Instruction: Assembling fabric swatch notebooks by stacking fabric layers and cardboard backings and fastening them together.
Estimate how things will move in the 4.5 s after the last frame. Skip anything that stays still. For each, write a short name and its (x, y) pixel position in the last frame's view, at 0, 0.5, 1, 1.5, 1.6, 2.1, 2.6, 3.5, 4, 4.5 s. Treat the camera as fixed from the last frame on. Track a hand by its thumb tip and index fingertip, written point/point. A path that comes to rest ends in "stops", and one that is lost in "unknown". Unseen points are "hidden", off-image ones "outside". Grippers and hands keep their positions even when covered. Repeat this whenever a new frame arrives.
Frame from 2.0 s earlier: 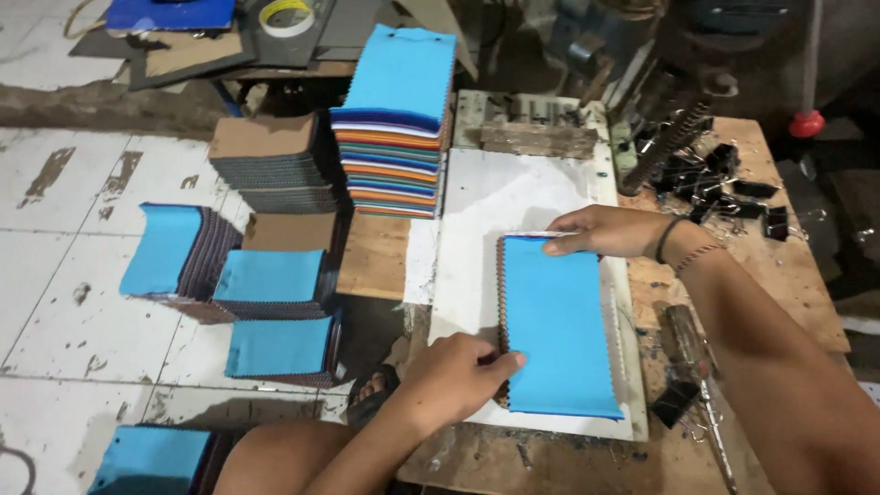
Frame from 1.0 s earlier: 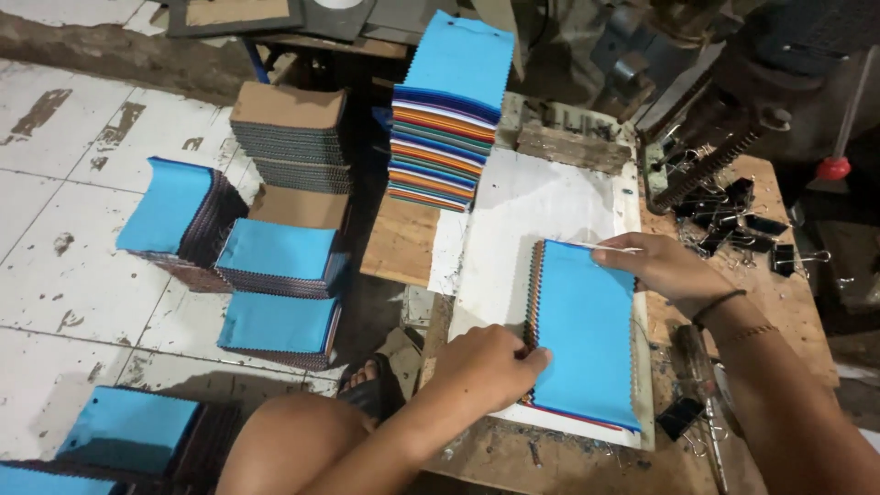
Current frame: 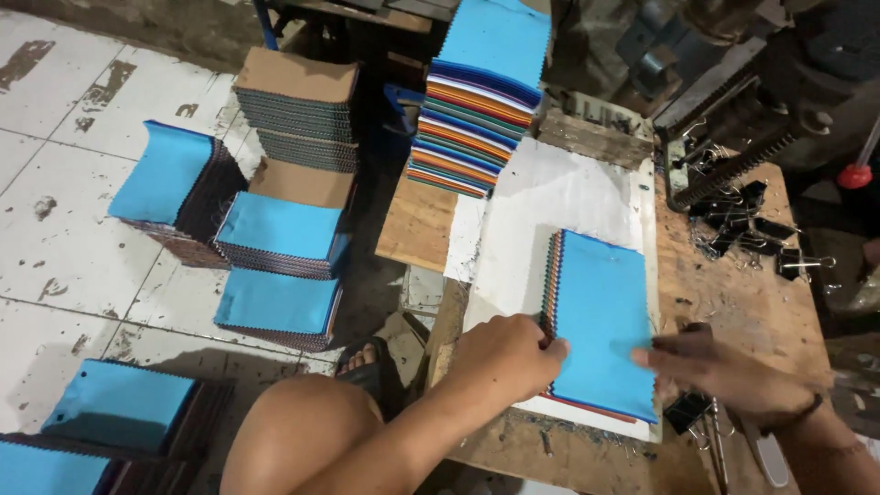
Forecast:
blue-topped fabric swatch booklet: (600, 325) (605, 327) (611, 332) (615, 330) (615, 330) (608, 327) (609, 308) (617, 310) (616, 311) (610, 307)
left hand: (565, 344)/(529, 373) (575, 351)/(535, 383) (577, 356)/(536, 384) (588, 331)/(539, 281) (596, 314)/(548, 272) (600, 322)/(553, 280) (582, 309)/(546, 266) (550, 368)/(547, 357) (590, 385)/(586, 378) (575, 390)/(580, 375)
right hand: (631, 351)/(666, 387) (640, 376)/(642, 361) (636, 391)/(666, 436) (667, 370)/(676, 327) (685, 344)/(678, 309) (665, 322)/(651, 297) (656, 359)/(642, 312) (697, 397)/(679, 360) (651, 405)/(640, 379) (648, 386)/(641, 377)

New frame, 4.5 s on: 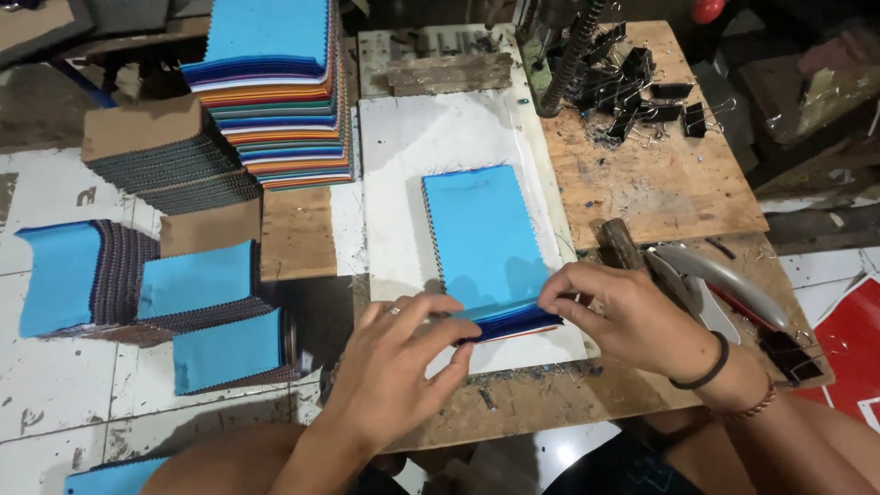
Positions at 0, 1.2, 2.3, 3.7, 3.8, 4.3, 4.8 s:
left hand: (468, 349)/(472, 331) (472, 331)/(472, 318) (463, 333)/(461, 332) (460, 353)/(448, 345) (462, 353)/(450, 345) (468, 345)/(460, 335) (468, 356)/(460, 328)
right hand: (552, 312)/(543, 306) (570, 331)/(566, 306) (570, 324)/(571, 310) (520, 330)/(513, 304) (519, 327)/(517, 301) (526, 335)/(515, 310) (498, 238)/(498, 211)

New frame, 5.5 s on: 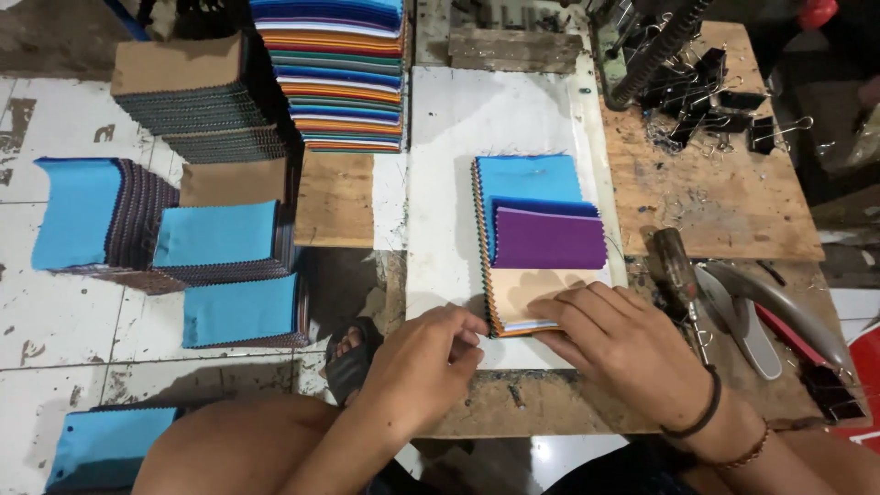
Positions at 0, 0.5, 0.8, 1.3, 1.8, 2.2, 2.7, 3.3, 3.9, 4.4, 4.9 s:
black binder clip: (659, 326) (659, 326) (659, 326) (659, 326) (668, 330) (595, 374) (524, 384) (520, 398) (519, 410) stops
left hand: (479, 353)/(483, 333) (494, 346)/(484, 328) (489, 296)/(513, 339) (514, 314)/(511, 341) (513, 314)/(501, 353) (512, 315)/(508, 343) (527, 333)/(509, 349) (501, 318)/(496, 347) (492, 297)/(499, 329) (494, 296)/(499, 311) (501, 312)/(494, 327)
right hand: (539, 337)/(534, 306) (552, 328)/(550, 290) (546, 338)/(542, 307) (789, 305)/(804, 268) (697, 341)/(692, 354) (636, 391)/(619, 392) (545, 414)/(522, 423) (533, 435)/(522, 434) (538, 445)/(523, 440) stops

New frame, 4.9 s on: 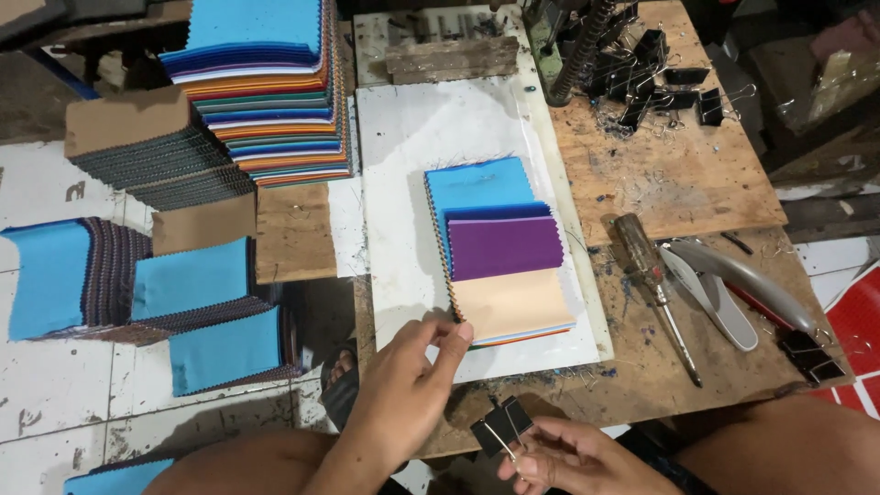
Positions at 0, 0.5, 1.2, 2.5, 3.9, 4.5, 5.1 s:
black binder clip: (502, 426) (501, 424) (502, 430) (478, 378) (485, 369) (520, 328) (518, 332)
left hand: (465, 329)/(465, 343) (469, 354)/(464, 340) (478, 346)/(451, 334) (482, 338)/(469, 366) (485, 333)/(465, 362) stops
right hand: (524, 457)/(509, 454) (521, 456)/(508, 458) (524, 463)/(509, 467) (494, 406)/(494, 429) (503, 389)/(509, 416) (540, 354)/(525, 371) (530, 357)/(516, 376)

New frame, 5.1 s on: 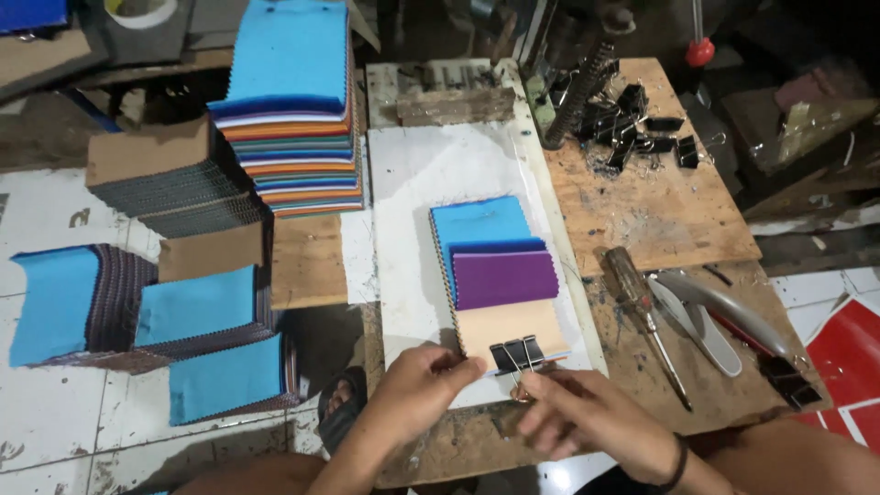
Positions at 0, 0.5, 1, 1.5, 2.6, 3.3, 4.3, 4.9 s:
blue-topped fabric swatch booklet: (496, 282) (494, 283) (498, 282) (498, 302) (486, 306) (486, 303) (478, 301) (475, 302)
gray plier stapler: (711, 312) (711, 312) (711, 312) (711, 312) (480, 297) (474, 295) (457, 289) (468, 294)
left hand: (486, 360)/(464, 387) (498, 308)/(446, 246) (464, 302)/(450, 266) (475, 335)/(402, 284) (417, 280)/(411, 276) (420, 278)/(410, 282) (424, 286)/(410, 296) (414, 284)/(398, 307)
right hand: (528, 380)/(515, 399) (538, 269)/(544, 228) (560, 279)/(547, 264) (545, 292)/(533, 265) (480, 308)/(472, 274) (464, 305)/(460, 277) (449, 300)/(473, 282) (470, 313)/(467, 280)

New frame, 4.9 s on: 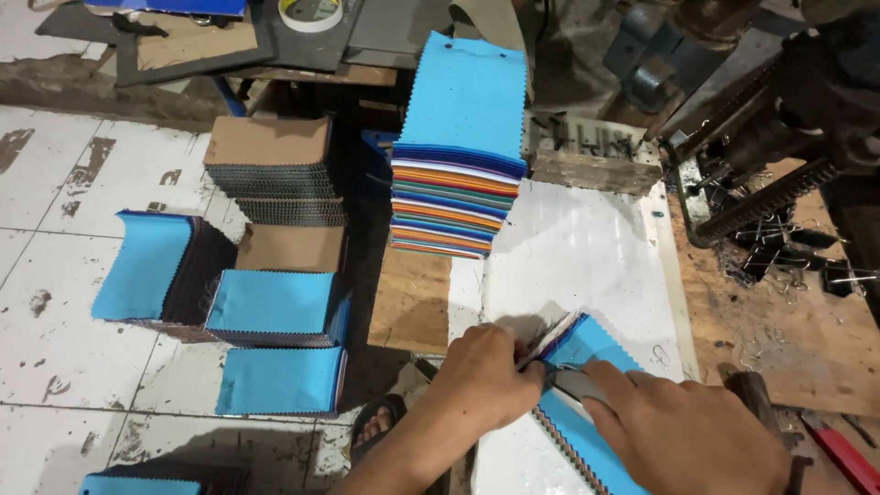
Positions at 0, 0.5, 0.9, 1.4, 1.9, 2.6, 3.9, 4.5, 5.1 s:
blue-topped fabric swatch booklet: (612, 412) (609, 413) (616, 416) (622, 416) (632, 421) (638, 441) (623, 403) (617, 374) (614, 369)
black binder clip: hidden hidden hidden hidden hidden hidden outside (560, 462) (549, 448)
gray plier stapler: (588, 391) (575, 381) (586, 398) (586, 395) (591, 399) (803, 444) outside stops
left hand: (539, 369)/(517, 390) (536, 369)/(512, 388) (536, 360)/(518, 388) (533, 354)/(520, 368) (535, 355)/(516, 384) (553, 376)/(531, 335) outside/(563, 401) (533, 455)/(588, 402) (526, 438)/(574, 390)
right hand: (590, 414)/(586, 372) (568, 397)/(596, 391) (584, 417)/(574, 366) (574, 423)/(570, 357) (574, 421)/(574, 361) (781, 385)/(761, 354) (712, 451)/(686, 421) (660, 459)/(638, 431) (684, 311)/(666, 304)

